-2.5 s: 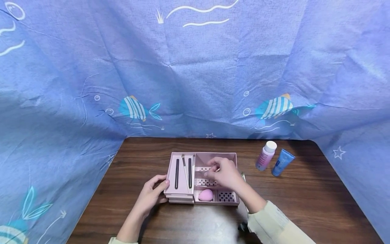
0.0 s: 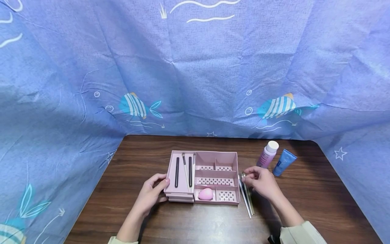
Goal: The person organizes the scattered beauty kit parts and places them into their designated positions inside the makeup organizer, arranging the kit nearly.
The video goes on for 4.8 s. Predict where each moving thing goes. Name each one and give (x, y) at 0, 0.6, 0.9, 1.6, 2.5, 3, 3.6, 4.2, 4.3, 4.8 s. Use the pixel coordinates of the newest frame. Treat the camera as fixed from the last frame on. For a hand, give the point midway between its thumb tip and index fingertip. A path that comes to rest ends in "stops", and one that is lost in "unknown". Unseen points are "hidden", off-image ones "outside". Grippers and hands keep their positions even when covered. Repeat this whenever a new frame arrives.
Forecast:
gold-handled makeup brush: (249, 194) (249, 194) (248, 193) (251, 193) (252, 192) (252, 189) (249, 182) (243, 173) (242, 171) (229, 168)
right hand: (245, 178) (248, 184) (249, 185) (253, 185) (252, 185) (252, 180) (251, 173) (246, 163) (244, 162) (231, 159)

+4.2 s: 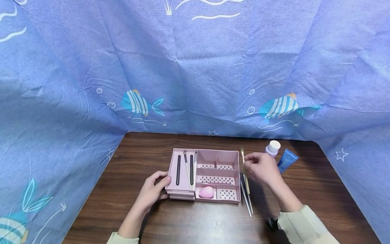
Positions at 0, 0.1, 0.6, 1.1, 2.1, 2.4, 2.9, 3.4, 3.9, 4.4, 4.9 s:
gold-handled makeup brush: (245, 171) (244, 170) (231, 167) (213, 162) (185, 167) (183, 168) stops
right hand: (248, 162) (246, 161) (233, 158) (214, 155) (186, 159) (183, 160) (181, 162) (182, 161) (184, 161) (186, 164) (192, 167)

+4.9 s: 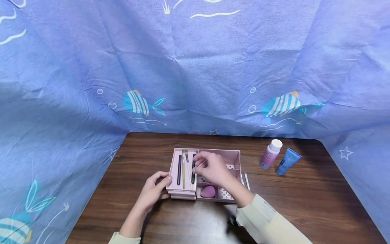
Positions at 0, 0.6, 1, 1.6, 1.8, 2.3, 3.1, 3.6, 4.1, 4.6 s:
slim white makeup brush: (247, 183) (247, 183) (247, 183) (247, 183) (247, 183) (247, 183) (250, 196) (249, 195) (246, 193) (241, 188)
right hand: (193, 167) (208, 170) (220, 169) (241, 169) (245, 171) (249, 178) (252, 184) (252, 184) (251, 182) (250, 174)

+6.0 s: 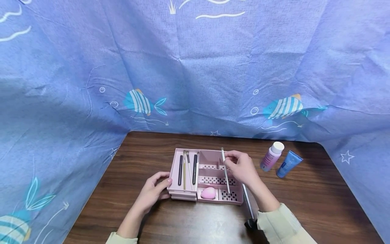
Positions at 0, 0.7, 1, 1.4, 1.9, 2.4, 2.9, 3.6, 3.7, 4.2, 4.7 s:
slim white makeup brush: (225, 170) (207, 164) (201, 162) (192, 162) (188, 165) (187, 168) stops
right hand: (226, 159) (206, 152) (199, 151) (193, 152) (188, 156) (187, 159) (188, 160) (188, 161) (189, 161) (193, 164) (206, 166)

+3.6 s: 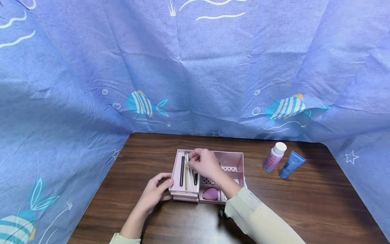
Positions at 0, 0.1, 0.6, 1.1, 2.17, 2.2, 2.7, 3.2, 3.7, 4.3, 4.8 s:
right hand: (189, 162) (190, 162) (194, 165) (207, 167) (241, 174) (242, 174) (247, 178) (249, 184) (249, 191) stops

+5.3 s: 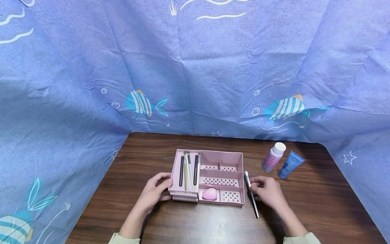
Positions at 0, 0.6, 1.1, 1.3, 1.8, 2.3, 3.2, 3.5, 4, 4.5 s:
white makeup brush with fluffy white tip: (252, 195) (253, 185) (240, 179) (232, 175) (212, 170) (197, 166) (180, 166) (179, 167) (179, 168) (179, 170)
right hand: (253, 187) (253, 177) (241, 170) (233, 167) (211, 162) (196, 158) (180, 159) stops

